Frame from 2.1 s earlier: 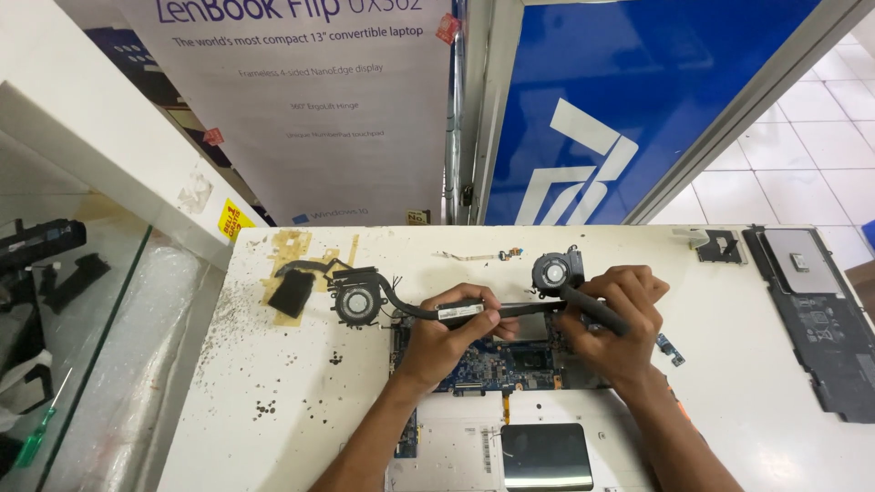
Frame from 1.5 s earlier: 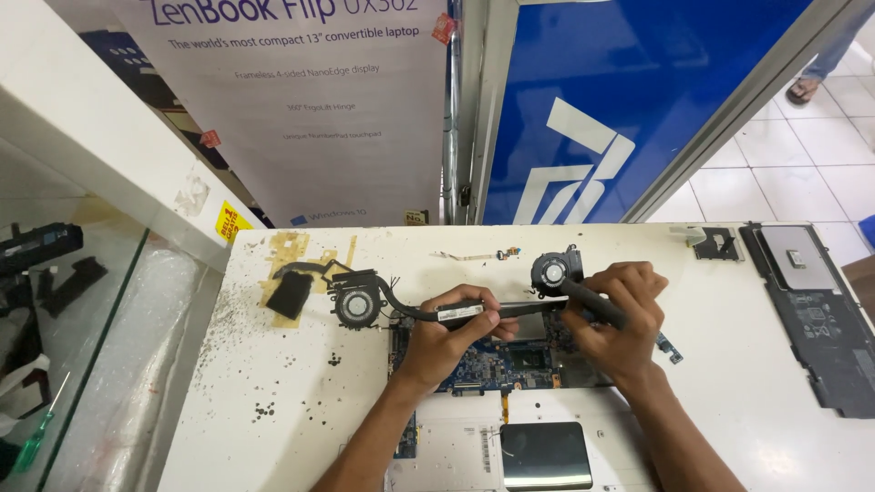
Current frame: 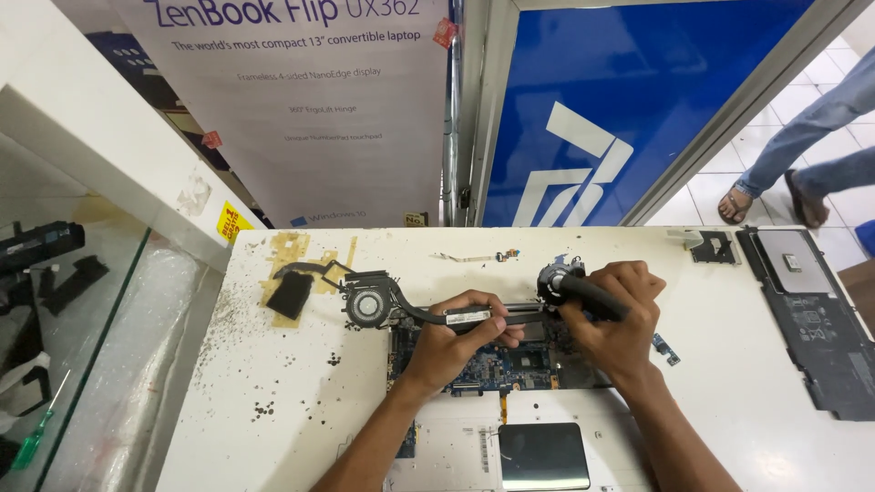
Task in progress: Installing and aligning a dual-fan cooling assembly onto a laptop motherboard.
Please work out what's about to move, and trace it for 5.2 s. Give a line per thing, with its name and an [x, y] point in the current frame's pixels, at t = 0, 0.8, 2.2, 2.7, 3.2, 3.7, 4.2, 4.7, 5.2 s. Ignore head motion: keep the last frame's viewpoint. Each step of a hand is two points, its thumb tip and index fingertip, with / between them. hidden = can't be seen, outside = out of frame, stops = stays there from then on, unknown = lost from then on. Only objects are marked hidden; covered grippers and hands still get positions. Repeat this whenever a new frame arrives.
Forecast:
dark gray foam sponge: [592, 297] [584, 294] [600, 291] [597, 293] [584, 296] [576, 305] [572, 309] [574, 306] [578, 300]
right hand: [571, 291]/[575, 294] [567, 283]/[568, 289] [579, 277]/[588, 285] [585, 284]/[589, 294] [571, 289]/[581, 295] [561, 300]/[566, 302] [550, 299]/[558, 299] [550, 297]/[557, 297] [559, 289]/[564, 288]

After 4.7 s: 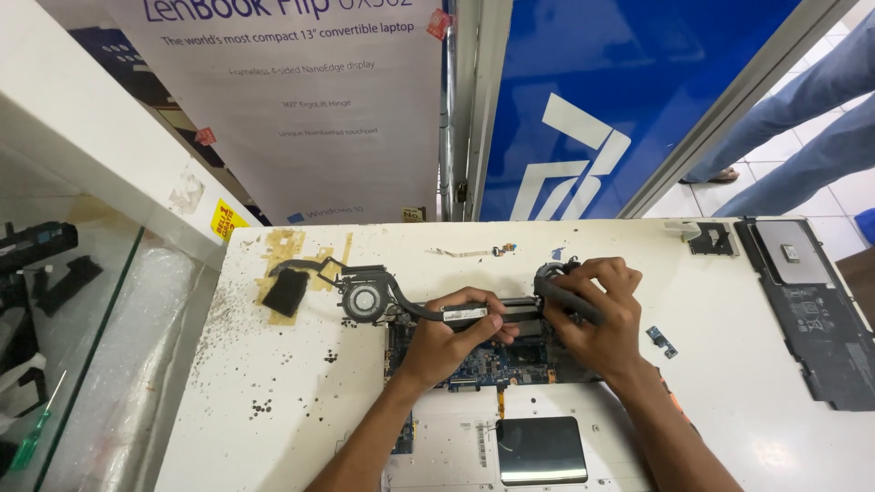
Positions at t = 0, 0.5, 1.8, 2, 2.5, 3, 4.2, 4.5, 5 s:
dark gray foam sponge: [570, 301] [574, 294] [579, 300] [595, 283] [589, 287] [577, 293] [591, 282] [574, 298] [593, 282]
right hand: [546, 292]/[553, 291] [555, 284]/[560, 283] [560, 294]/[564, 294] [580, 279]/[590, 284] [573, 283]/[581, 288] [557, 293]/[566, 294] [576, 280]/[591, 289] [556, 292]/[570, 301] [580, 287]/[595, 293]

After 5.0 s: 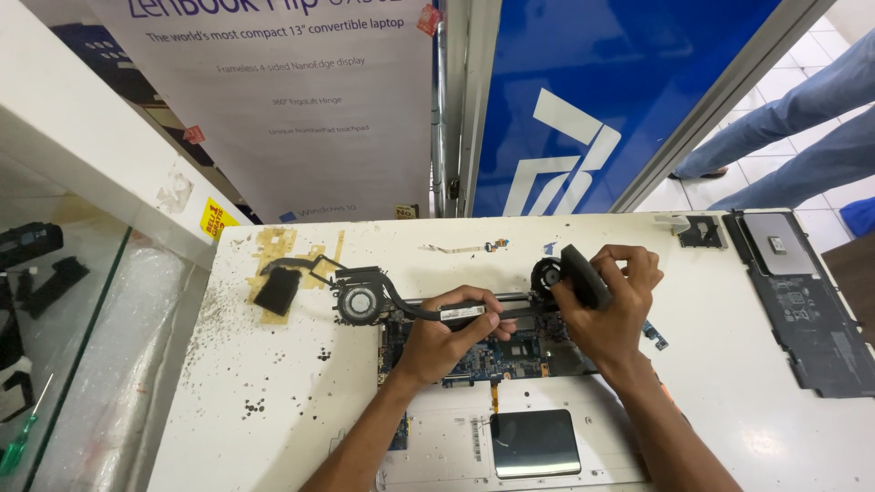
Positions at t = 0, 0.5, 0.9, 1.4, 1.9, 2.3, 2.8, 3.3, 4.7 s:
dark gray foam sponge: [584, 276] [576, 280] [566, 288] [572, 284] [575, 280] [565, 291] [581, 276] [562, 295] [577, 278]
right hand: [571, 281]/[586, 287] [562, 273]/[572, 283] [541, 281]/[554, 284] [555, 288]/[575, 291] [558, 276]/[571, 283] [544, 289]/[556, 294] [566, 280]/[579, 284] [545, 291]/[553, 295] [562, 278]/[574, 286]

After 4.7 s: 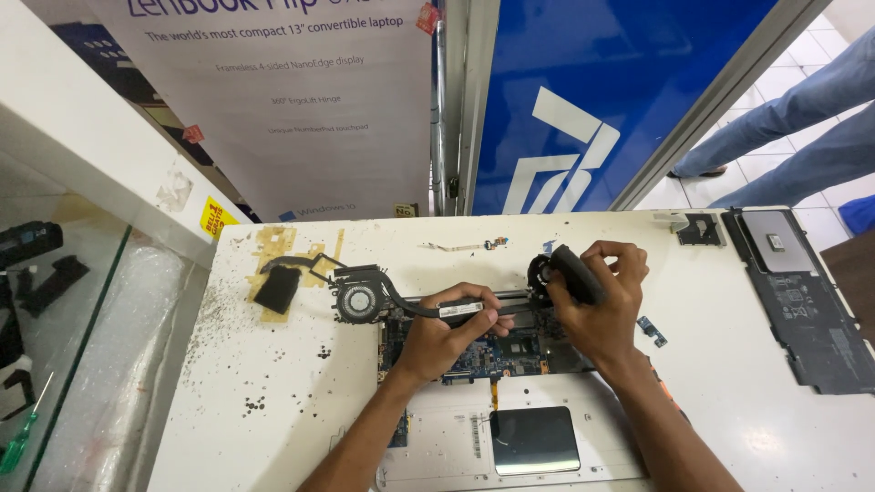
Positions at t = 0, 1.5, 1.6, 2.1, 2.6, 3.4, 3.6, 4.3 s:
dark gray foam sponge: [577, 275] [569, 281] [568, 283] [561, 285] [579, 269] [566, 278] [581, 267] [582, 265]
right hand: [561, 275]/[573, 283] [552, 273]/[560, 273] [548, 275]/[558, 277] [544, 284]/[557, 289] [565, 279]/[575, 283] [551, 286]/[565, 289] [564, 276]/[577, 282] [565, 275]/[576, 283]

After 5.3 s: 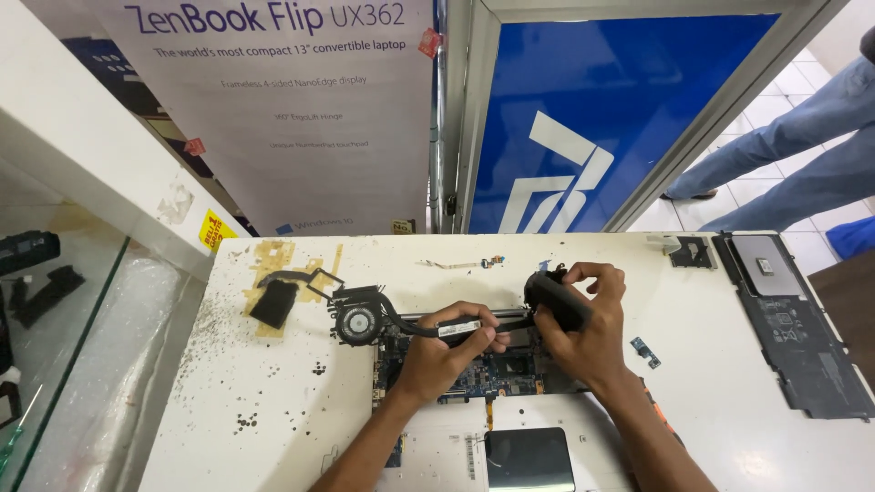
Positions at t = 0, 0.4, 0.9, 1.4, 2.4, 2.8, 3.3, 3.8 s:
dark gray foam sponge: [558, 301] [574, 289] [578, 288] [577, 288] [576, 297] [563, 302] [556, 322] [583, 307]
right hand: [542, 310]/[551, 313] [554, 289]/[571, 280] [562, 295]/[575, 289] [559, 293]/[572, 285] [561, 278]/[562, 272] [564, 286]/[552, 272] [545, 300]/[536, 297] [576, 288]/[564, 278]

